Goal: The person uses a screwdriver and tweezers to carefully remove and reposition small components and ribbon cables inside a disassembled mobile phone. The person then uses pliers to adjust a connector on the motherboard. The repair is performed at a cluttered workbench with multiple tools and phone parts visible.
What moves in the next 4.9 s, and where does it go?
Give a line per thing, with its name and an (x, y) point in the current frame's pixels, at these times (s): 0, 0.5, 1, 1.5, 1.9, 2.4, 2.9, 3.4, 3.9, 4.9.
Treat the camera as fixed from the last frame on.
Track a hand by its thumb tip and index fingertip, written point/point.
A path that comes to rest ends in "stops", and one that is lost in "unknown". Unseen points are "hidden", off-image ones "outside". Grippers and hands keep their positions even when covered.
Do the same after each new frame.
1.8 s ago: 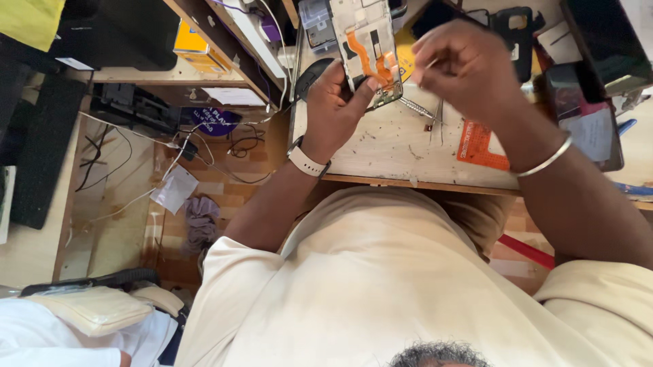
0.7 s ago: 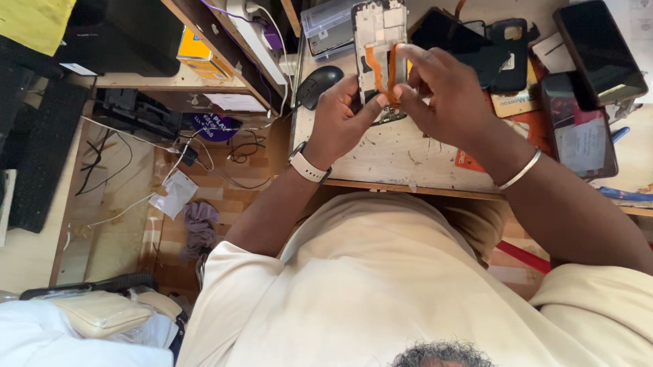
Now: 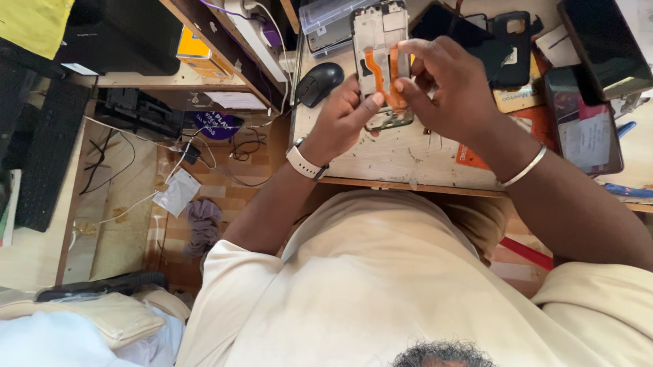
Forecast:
disassembled phone frame: (384, 65) (401, 85) (399, 86) (388, 70) (389, 76) (392, 77) (395, 77) (372, 61) (364, 61) (363, 63)
orange ribbon cable: (377, 75) (394, 100) (395, 103) (390, 103) (392, 108) (395, 109) (396, 110) (391, 102) (389, 96) (397, 94)
left hand: (380, 95)/(383, 90) (392, 108)/(386, 107) (387, 91)/(387, 105) (372, 81)/(374, 93) (376, 85)/(376, 95) (377, 89)/(376, 98) (377, 92)/(367, 104) (362, 73)/(370, 78) (349, 69)/(358, 88) (355, 73)/(368, 80)
right hand: (398, 85)/(399, 47) (402, 76)/(405, 60) (406, 86)/(411, 81) (407, 116)/(410, 108) (414, 118)/(386, 94) (419, 125)/(388, 93) (431, 126)/(432, 124) (439, 78)/(439, 56) (405, 113)/(404, 87) (411, 84)/(413, 75)

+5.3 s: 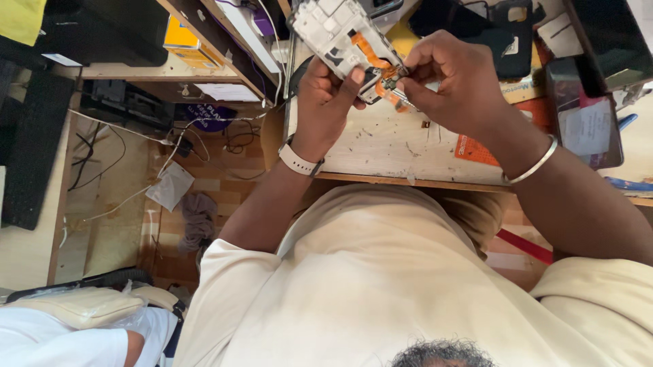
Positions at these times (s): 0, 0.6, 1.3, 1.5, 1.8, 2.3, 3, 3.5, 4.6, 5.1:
disassembled phone frame: (349, 47) (347, 66) (347, 72) (349, 78) (348, 82) (349, 81) (349, 87) (348, 86) (353, 75) (336, 69)
orange ribbon cable: (386, 92) (393, 96) (394, 94) (396, 96) (396, 97) (395, 98) (394, 96) (394, 97) (414, 70) (421, 58)
left hand: (359, 73)/(357, 63) (369, 88)/(371, 75) (372, 92)/(373, 79) (378, 98)/(373, 86) (377, 98)/(373, 88) (374, 96)/(373, 85) (380, 101)/(376, 79) (379, 100)/(375, 80) (370, 90)/(378, 82) (357, 80)/(359, 67)
right hand: (400, 80)/(412, 64) (402, 73)/(414, 65) (404, 70)/(416, 59) (405, 69)/(415, 60) (405, 69)/(415, 64) (404, 71)/(416, 69) (403, 64)/(412, 57) (403, 66)/(412, 61) (392, 75)/(405, 59) (405, 67)/(406, 56)

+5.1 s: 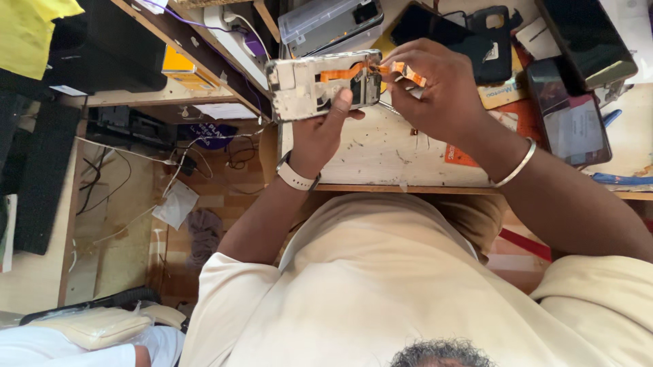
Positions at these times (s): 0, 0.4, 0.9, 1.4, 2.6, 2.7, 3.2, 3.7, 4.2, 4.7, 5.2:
disassembled phone frame: (325, 86) (330, 84) (345, 96) (356, 99) (338, 83) (338, 84) (332, 77) (341, 81) (348, 82) stops
orange ribbon cable: (405, 70) (362, 99) (402, 97) (401, 97) (385, 86) (380, 83) (346, 91) (360, 93) stops
left hand: (347, 95)/(348, 82) (348, 95)/(354, 75) (368, 114)/(361, 102) (383, 114)/(376, 90) (348, 102)/(353, 80) (349, 101)/(354, 81) (352, 91)/(358, 78) (363, 90)/(372, 93) (366, 91)/(375, 95) stops
right hand: (390, 79)/(391, 69) (385, 94)/(371, 85) (387, 88)/(387, 78) (385, 81)/(390, 79) (390, 84)/(394, 58) (387, 87)/(392, 61) (373, 102)/(379, 92) (376, 113)/(378, 105) (382, 122)/(382, 110) (385, 115)/(382, 106) (377, 116)/(376, 101)

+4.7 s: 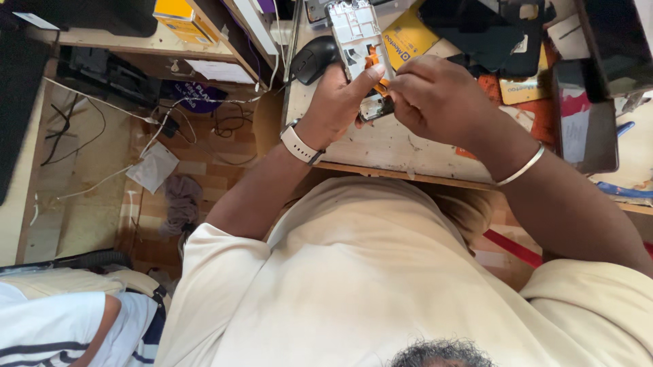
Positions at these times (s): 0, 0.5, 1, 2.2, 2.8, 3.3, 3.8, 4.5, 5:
orange ribbon cable: (375, 75) (377, 73) (374, 71) (368, 54) (368, 58) (372, 62) (376, 72) (380, 75) (382, 78)
left hand: (380, 69)/(389, 72) (382, 69)/(387, 77) (377, 64)/(384, 73) (373, 54)/(378, 69) (369, 44)/(382, 67) (372, 48)/(385, 63) (372, 49)/(389, 64) (378, 53)/(387, 82) (376, 54)/(390, 70)
right hand: (395, 99)/(394, 88) (387, 98)/(388, 82) (391, 95)/(388, 85) (386, 102)/(375, 84) (389, 101)/(373, 89) (389, 106)/(378, 94) (405, 89)/(401, 77) (396, 99)/(385, 81) (414, 77)/(406, 63)

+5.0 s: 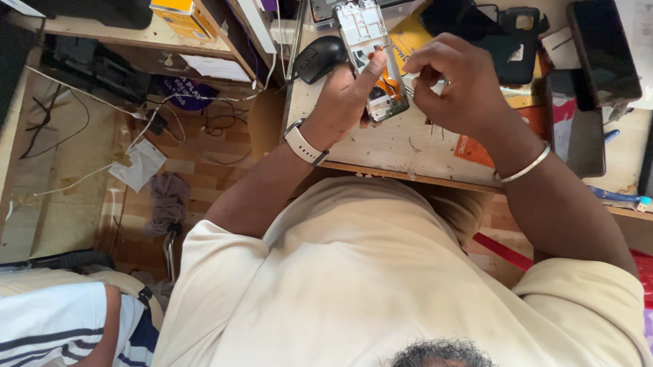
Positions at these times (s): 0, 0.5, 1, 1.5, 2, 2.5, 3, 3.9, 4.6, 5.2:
disassembled phone frame: (371, 58) (387, 69) (369, 54) (372, 57) (372, 57) (363, 52) (359, 49) (358, 44) (365, 49) (365, 56)
orange ribbon cable: (385, 82) (404, 96) (402, 74) (419, 82) (409, 72) (414, 71) (410, 76) (412, 63) (416, 70) (406, 69)
left hand: (380, 58)/(392, 74) (397, 105)/(403, 94) (381, 88)/(385, 66) (383, 93)/(387, 75) (383, 91)/(388, 69) (382, 82)/(390, 60) (377, 81)/(382, 60) (373, 73)/(375, 52) (384, 80)/(388, 67) (380, 87)/(384, 76)
right hand: (415, 82)/(409, 68) (404, 96)/(396, 84) (408, 80)/(414, 76) (416, 88)/(414, 87) (411, 96)/(399, 57) (399, 94)/(406, 63) (401, 84)/(402, 69) (416, 62)/(422, 52) (403, 86)/(400, 65) (407, 98)/(398, 89)

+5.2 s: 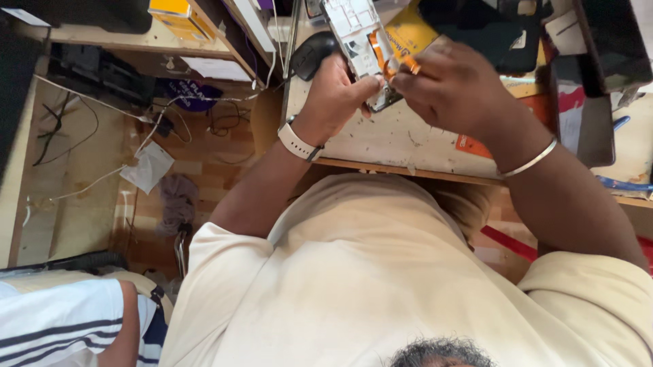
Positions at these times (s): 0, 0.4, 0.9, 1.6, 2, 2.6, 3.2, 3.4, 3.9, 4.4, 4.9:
disassembled phone frame: (362, 49) (366, 51) (371, 55) (348, 34) (347, 33) (346, 36) (362, 41) (363, 41) (363, 40) (362, 40) (350, 35)
orange ribbon cable: (405, 61) (403, 73) (400, 80) (372, 53) (370, 61) (373, 60) (368, 59) (368, 60) (368, 53) (370, 52) (377, 50)
metal tweezers: hidden hidden hidden (443, 94) (443, 83) (492, 45) (463, 52) (457, 57) (452, 64) (449, 63) (460, 57)
small silver screwdriver: (419, 88) (419, 88) (419, 88) (419, 88) (419, 88) (407, 107) (415, 144) stops
left hand: (380, 80)/(383, 69) (381, 81)/(385, 66) (383, 86)/(385, 77) (362, 62)/(361, 36) (359, 63)/(358, 34) (360, 65)/(357, 35) (360, 68)/(368, 51) (361, 69)/(367, 51) (359, 65)/(370, 50) (360, 63)/(371, 53) (363, 62)/(367, 49)
right hand: (407, 91)/(397, 81) (410, 96)/(395, 84) (408, 111)/(392, 91) (427, 104)/(450, 70) (447, 106)/(453, 85) (466, 79)/(476, 62) (432, 68)/(443, 53) (426, 72)/(434, 59) (422, 78)/(422, 62) (419, 76)/(417, 56) (426, 68)/(426, 54)

